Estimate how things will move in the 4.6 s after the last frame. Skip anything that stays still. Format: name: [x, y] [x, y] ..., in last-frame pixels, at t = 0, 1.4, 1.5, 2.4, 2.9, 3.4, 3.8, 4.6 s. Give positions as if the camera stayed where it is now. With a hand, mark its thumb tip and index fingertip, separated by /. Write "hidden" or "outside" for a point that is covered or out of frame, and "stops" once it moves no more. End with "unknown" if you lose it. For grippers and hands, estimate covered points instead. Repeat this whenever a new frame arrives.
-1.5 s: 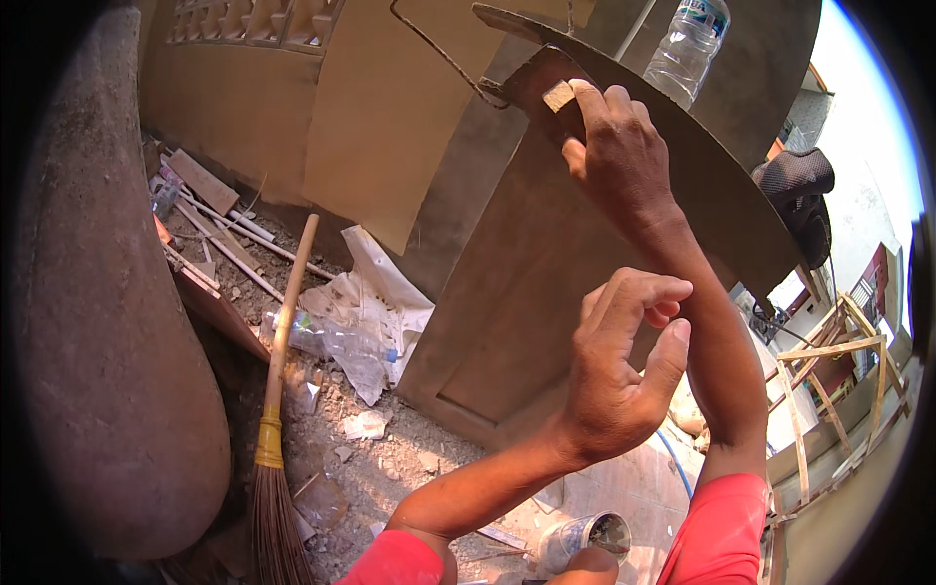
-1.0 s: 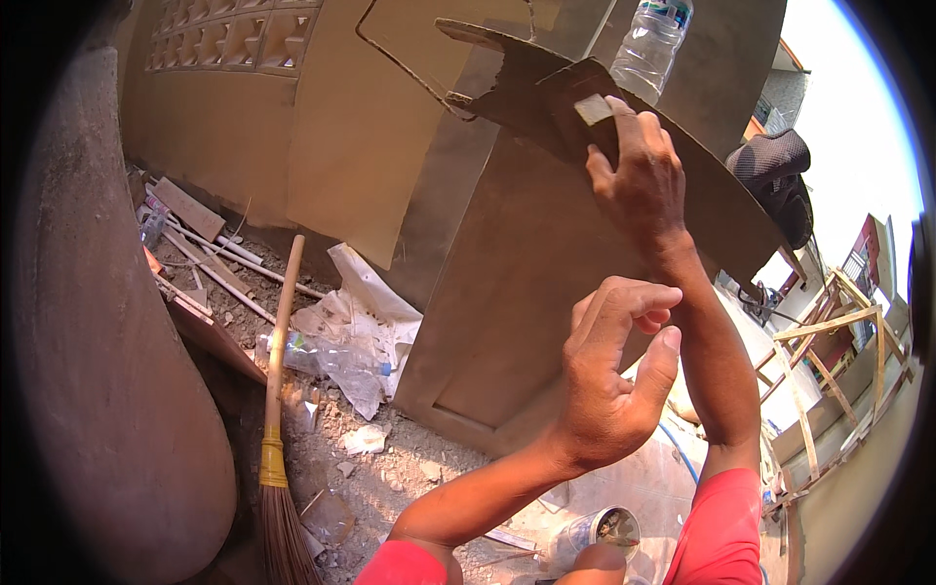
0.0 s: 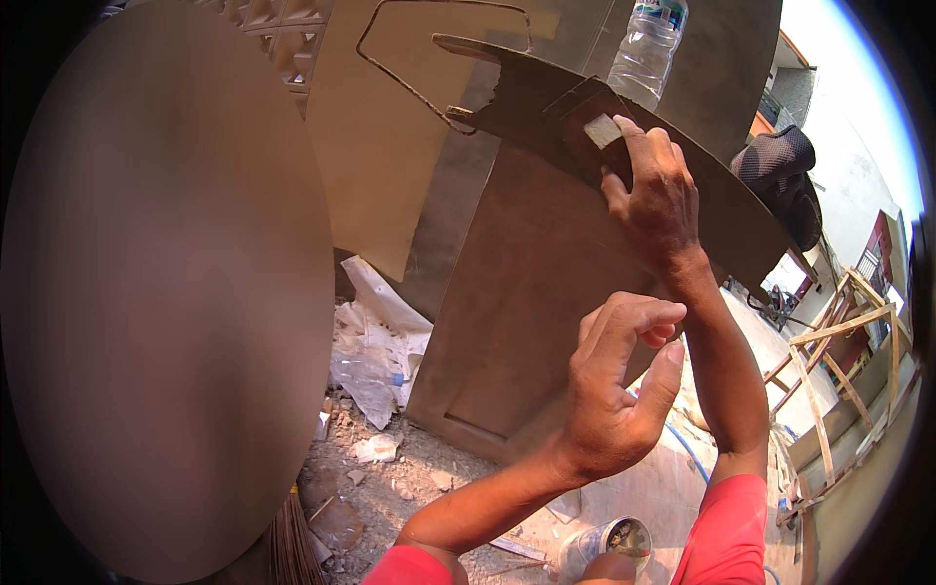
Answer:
plastering trowel with wooden handle: [607, 140] [659, 224] [703, 233] [668, 140] [575, 109] [554, 153] [688, 189] [650, 213]
right hand: [615, 172]/[622, 120] [674, 251]/[673, 198] [706, 262]/[714, 209] [671, 169]/[677, 116] [595, 139]/[589, 89] [569, 185]/[564, 135] [680, 214]/[705, 171] [670, 243]/[668, 195]

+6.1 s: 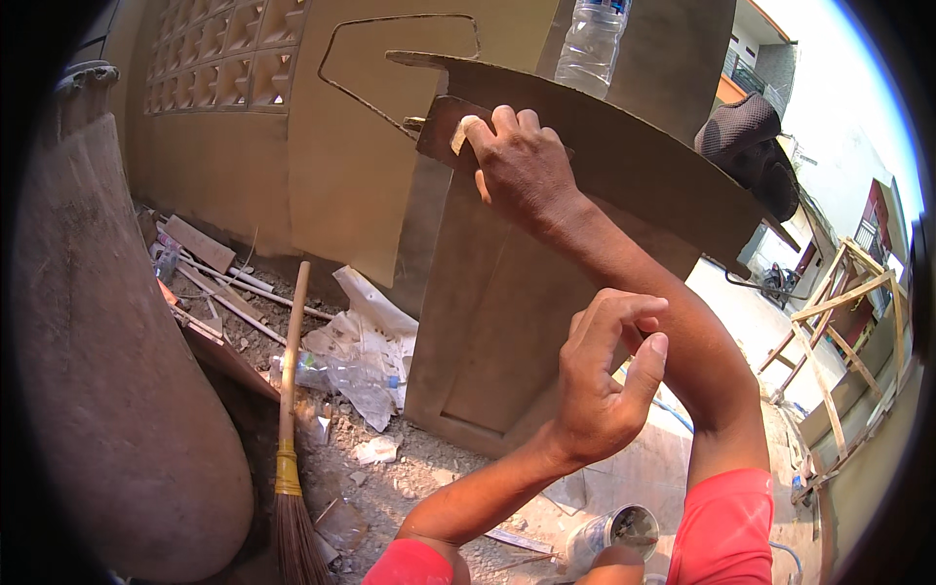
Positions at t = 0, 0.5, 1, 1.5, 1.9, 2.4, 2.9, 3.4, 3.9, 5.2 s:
plastering trowel with wooden handle: [469, 142] [523, 194] [706, 233] [723, 246] [564, 222] [663, 202] [729, 259] [480, 183] [674, 205] [661, 462]
left hand: [655, 341]/[659, 304] [667, 370]/[670, 327] [664, 371]/[666, 332] [670, 385]/[677, 347] [695, 411]/[704, 365] [679, 404]/[694, 365] [685, 408]/[701, 363] [680, 407]/[693, 358] [691, 398]/[715, 355] [458, 143]/[466, 152]
right hand: [489, 164]/[476, 130] [540, 228]/[540, 169] [695, 253]/[724, 221] [710, 252]/[743, 238] [563, 251]/[588, 209] [647, 207]/[686, 190] [717, 262]/[751, 249] [500, 209]/[514, 162] [675, 231]/[682, 175] [653, 481]/[673, 445]

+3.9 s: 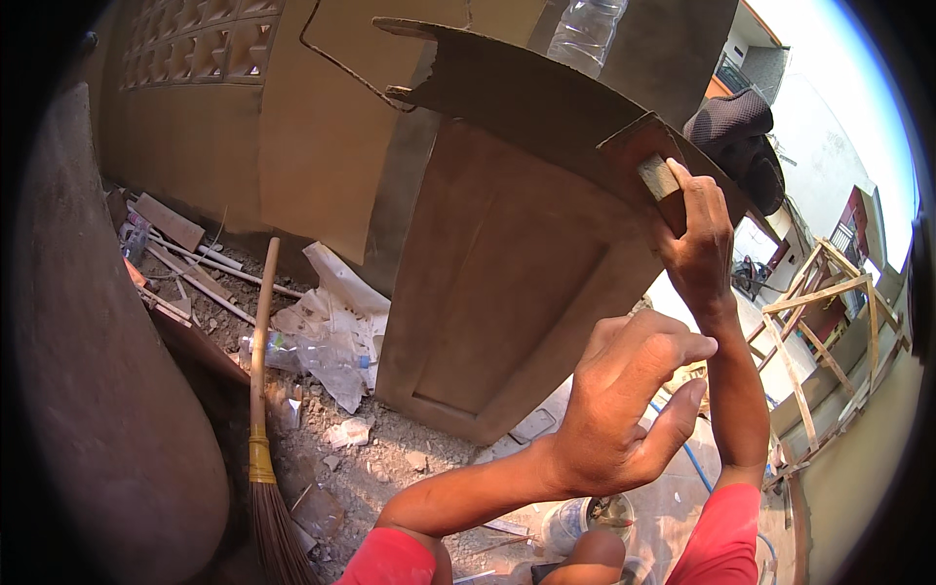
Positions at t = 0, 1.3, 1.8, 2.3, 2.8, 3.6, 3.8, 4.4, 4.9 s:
plastering trowel with wooden handle: [661, 190] [638, 447] [633, 453] [625, 459] [618, 465] [568, 495] [566, 492] [585, 487] [592, 489]
left hand: [680, 384]/[708, 341] [441, 115]/[448, 124] [443, 111]/[442, 121] [445, 114]/[444, 122] [407, 291]/[409, 301] [406, 465]/[402, 464] [400, 460]/[401, 455] [447, 225]/[428, 157] [459, 185]/[444, 113]
right hand: [660, 215]/[672, 161] [630, 466]/[650, 430] [624, 471]/[645, 435] unknown

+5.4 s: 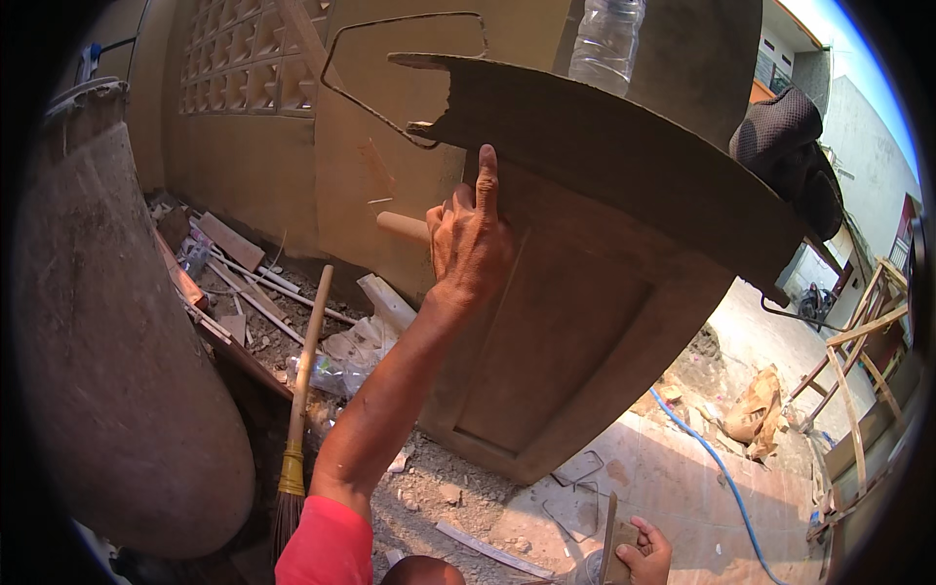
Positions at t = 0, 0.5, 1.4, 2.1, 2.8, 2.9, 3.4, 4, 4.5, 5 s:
plastering trowel with wooden handle: [617, 544] [611, 544] [633, 548] [666, 547] [677, 530] [674, 530] [654, 518] [664, 517] [666, 515] [655, 511]
left hand: [494, 222]/[479, 149] [495, 221]/[489, 150] [614, 345]/[659, 287] [672, 415]/[713, 372] [628, 289]/[599, 269] [616, 255]/[599, 251] [614, 192]/[612, 222] unknown
right hand: [616, 547]/[627, 524] [610, 551]/[624, 527] [644, 556]/[646, 528] [684, 547]/[677, 527] [703, 530]/[690, 497] [697, 532]/[686, 502] [677, 516]/[670, 493] [674, 527]/[677, 500] [671, 530]/[676, 500] [668, 525]/[666, 494]

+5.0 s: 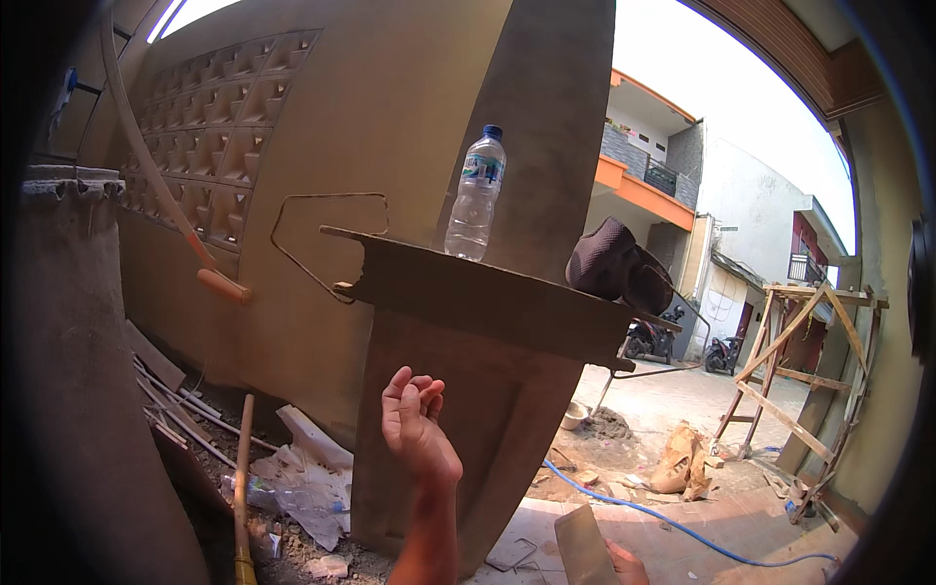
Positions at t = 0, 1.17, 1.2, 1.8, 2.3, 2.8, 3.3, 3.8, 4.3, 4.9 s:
plastering trowel with wooden handle: [585, 551] [535, 341] [532, 329] [535, 259] [522, 273] [474, 291] [438, 281] [446, 275] [511, 282] [511, 301]
left hand: [407, 387]/[405, 370] [410, 389]/[412, 382] [411, 390]/[412, 383] [407, 388]/[409, 382] [415, 389]/[417, 382] stops
right hand: [600, 556]/[590, 538] [554, 365]/[544, 324] [552, 350]/[539, 309] [544, 247]/[539, 226] [518, 260]/[508, 233] [500, 302]/[478, 261] [459, 295]/[436, 262] [468, 287]/[449, 256] [524, 298]/[513, 262] [529, 317]/[507, 285]

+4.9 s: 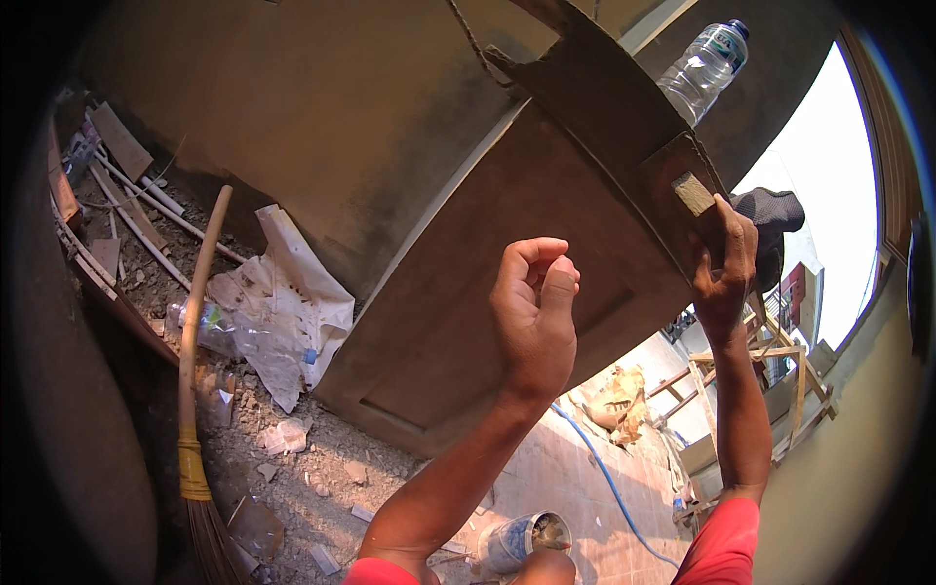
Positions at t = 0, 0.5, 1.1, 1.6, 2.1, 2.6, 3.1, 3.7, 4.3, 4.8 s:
plastering trowel with wooden handle: [696, 208] [705, 170] [674, 204] [676, 185] [719, 194] [579, 115] [713, 280] [640, 156] [701, 252] [628, 153]
left hand: [565, 260]/[568, 248] [587, 266]/[588, 253] [587, 269]/[586, 254] [581, 267]/[583, 254] [567, 259]/[570, 247] [571, 265]/[569, 246] [536, 251]/[542, 227] [565, 264]/[567, 234] [590, 276]/[589, 238] [625, 298]/[631, 261]
right hand: [696, 234]/[713, 193] [709, 198]/[725, 159] [679, 223]/[696, 183] [681, 207]/[696, 166] [712, 218]/[741, 185] [559, 138]/[607, 100] [698, 287]/[732, 281] [615, 168]/[664, 159] [681, 259]/[723, 252] [601, 173]/[647, 156]

